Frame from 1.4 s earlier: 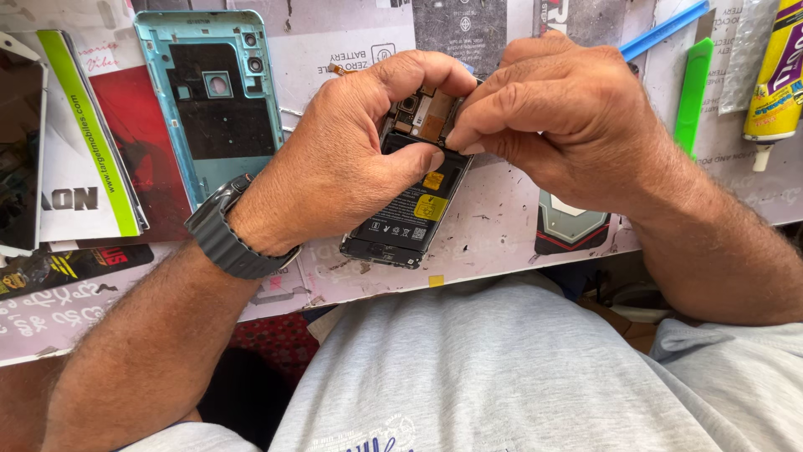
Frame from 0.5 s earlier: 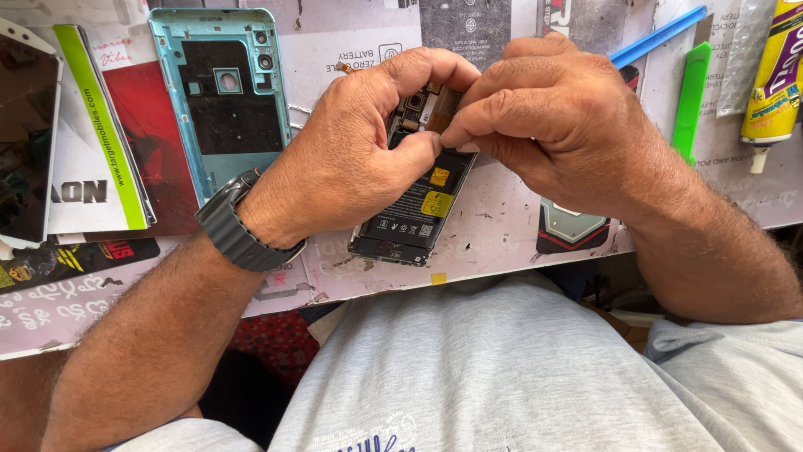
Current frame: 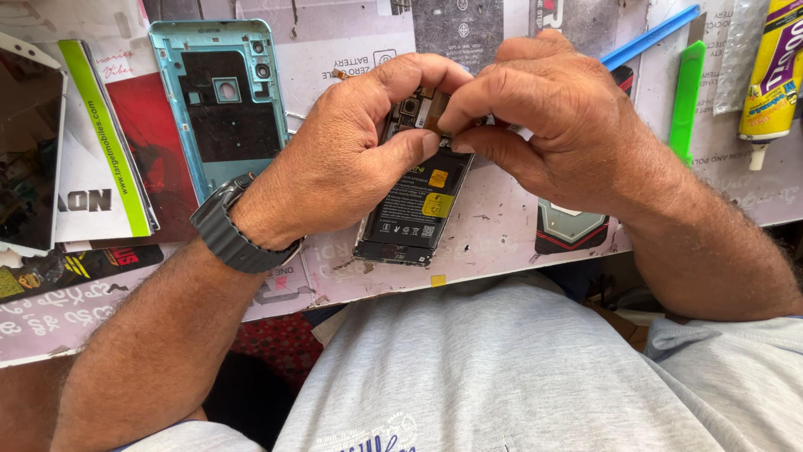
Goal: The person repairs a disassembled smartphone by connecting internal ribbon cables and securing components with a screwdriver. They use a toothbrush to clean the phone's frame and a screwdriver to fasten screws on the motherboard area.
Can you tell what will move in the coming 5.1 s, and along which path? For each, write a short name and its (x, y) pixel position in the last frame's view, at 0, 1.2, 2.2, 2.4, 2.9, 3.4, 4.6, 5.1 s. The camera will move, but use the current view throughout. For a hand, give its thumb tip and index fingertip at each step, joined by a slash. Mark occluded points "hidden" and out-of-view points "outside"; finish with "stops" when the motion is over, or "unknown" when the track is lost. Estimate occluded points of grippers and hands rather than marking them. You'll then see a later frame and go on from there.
opened smartphone with exposed battery: (414, 175) (430, 154) (427, 140) stops
left hand: (434, 140)/(469, 95) (435, 133)/(429, 134) (432, 119)/(431, 119) (428, 125)/(427, 121) (433, 124)/(430, 125) (440, 128)/(433, 130) (425, 126)/(419, 117) (428, 127)/(413, 102)
right hand: (452, 147)/(457, 129) (469, 174)/(514, 73) (459, 167)/(454, 121) (460, 166)/(454, 117) (467, 164)/(461, 126) (473, 144)/(478, 107) (466, 131)/(479, 114) (466, 135)/(474, 118)

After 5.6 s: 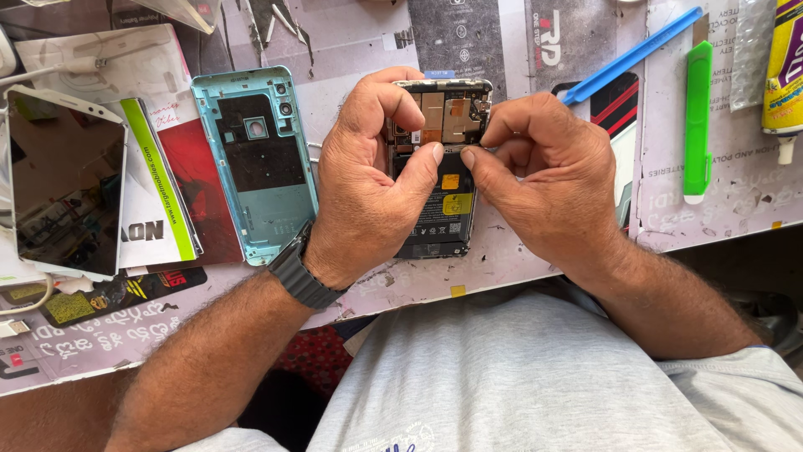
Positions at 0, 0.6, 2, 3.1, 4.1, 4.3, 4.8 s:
left hand: (435, 152)/(416, 131) (432, 146)/(402, 129) (433, 150)/(389, 51) (439, 148)/(392, 34) (424, 156)/(393, 52) (425, 159)/(393, 55) (438, 157)/(399, 51)
right hand: (471, 155)/(485, 140) (477, 153)/(503, 134) (475, 159)/(501, 133) (471, 162)/(497, 139) (470, 164)/(500, 145) stops

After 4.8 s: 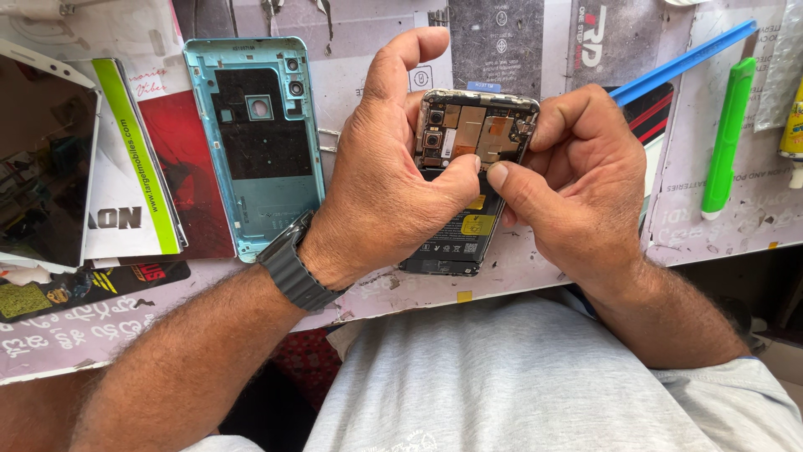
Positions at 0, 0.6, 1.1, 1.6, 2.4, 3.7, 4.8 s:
opened smartphone with exposed battery: (462, 182) (462, 183) (461, 182) (460, 184) (459, 179) (463, 187) (446, 177)
blue plastic spudger: (671, 70) (671, 70) (671, 70) (671, 70) (671, 70) (671, 70) (640, 78)
left hand: (468, 158)/(438, 32) (471, 160)/(444, 33) (461, 163)/(435, 47) (474, 155)/(445, 37) (472, 154)/(435, 41) (476, 159)/(426, 45) (462, 164)/(422, 54)
right hand: (500, 166)/(540, 148) (504, 168)/(541, 153) (499, 167)/(537, 151) (496, 168)/(535, 154) (511, 175)/(535, 145) (509, 184)/(519, 145) (492, 179)/(502, 153)

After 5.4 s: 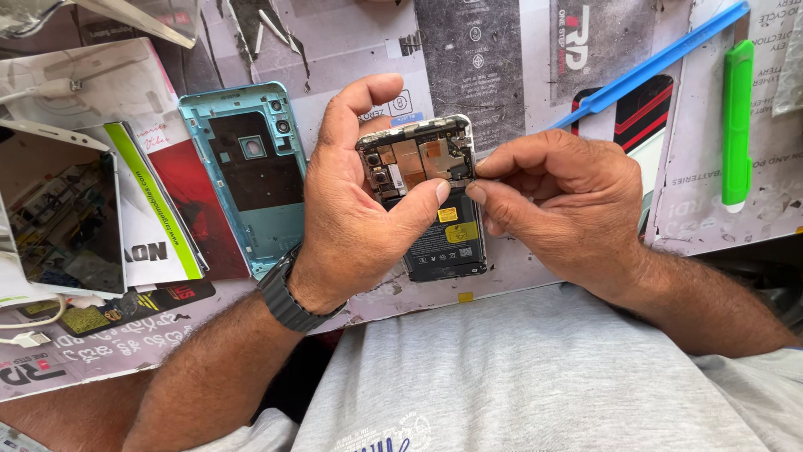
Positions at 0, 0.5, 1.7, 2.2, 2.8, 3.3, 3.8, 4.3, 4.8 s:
blue plastic spudger: (650, 68) (650, 81) (662, 93) (669, 106) (659, 104) (663, 82) (662, 80) (653, 85) (650, 89)
left hand: (438, 184)/(395, 82) (439, 186)/(394, 88) (431, 172)/(378, 97) (436, 171)/(376, 99) (435, 174)/(375, 107) (439, 178)/(377, 105) (437, 177)/(376, 106) (436, 172)/(377, 99) (438, 169)/(380, 99)
right hand: (483, 190)/(487, 169) (483, 186)/(487, 166) (469, 174)/(460, 147) (470, 180)/(462, 147) (470, 170)/(459, 148) (469, 176)/(458, 153) (468, 175)/(458, 153) (473, 168)/(460, 147) (459, 180)/(457, 157)

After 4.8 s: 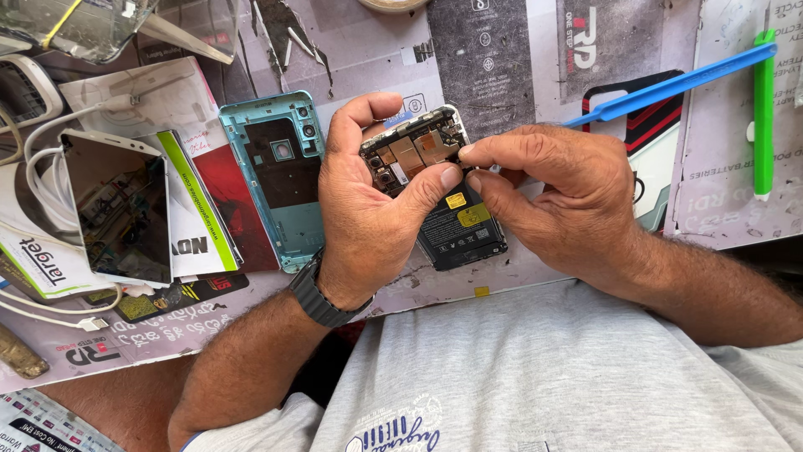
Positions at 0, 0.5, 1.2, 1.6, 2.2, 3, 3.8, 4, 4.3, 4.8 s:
opened smartphone with exposed battery: (439, 187) (441, 190) (436, 194) (433, 195) (433, 198) (437, 196) (440, 201) (441, 206) (438, 207) (434, 199)
blue plastic spudger: (669, 89) (673, 85) (652, 104) (650, 107) (648, 112) (640, 122) (638, 124) (634, 129) stops
left hand: (454, 170)/(400, 104) (456, 173)/(404, 104) (449, 178)/(394, 110) (448, 181)/(388, 108) (447, 183)/(390, 110) (447, 179)/(396, 117) (449, 181)/(406, 116) (453, 186)/(408, 119) (447, 185)/(404, 114) (438, 177)/(398, 111)
right hand: (475, 180)/(472, 158) (483, 182)/(489, 148) (477, 188)/(461, 164) (479, 185)/(458, 164) (480, 190)/(461, 172) (471, 181)/(475, 162) (478, 188)/(478, 173) (476, 184)/(490, 175) (480, 178)/(489, 173) (493, 183)/(484, 163)

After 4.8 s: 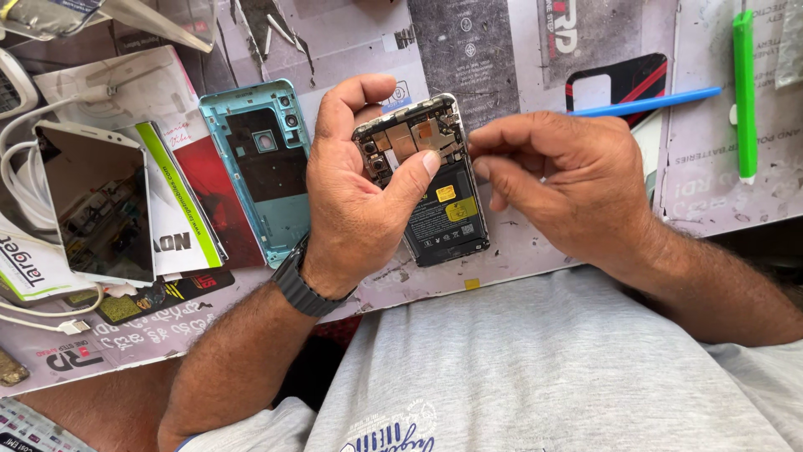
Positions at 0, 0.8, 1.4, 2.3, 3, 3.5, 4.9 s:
blue plastic spudger: (627, 105) (627, 105) (611, 105) (615, 111) (619, 121) stops
left hand: (431, 158)/(389, 93) (424, 148)/(379, 90) (427, 156)/(386, 92) (428, 159)/(388, 88) (396, 150)/(391, 98) (413, 159)/(391, 97) (418, 196)/(413, 155)
right hand: (485, 165)/(476, 144) (477, 175)/(466, 149) (473, 163)/(467, 142) (474, 158)/(473, 145) stops

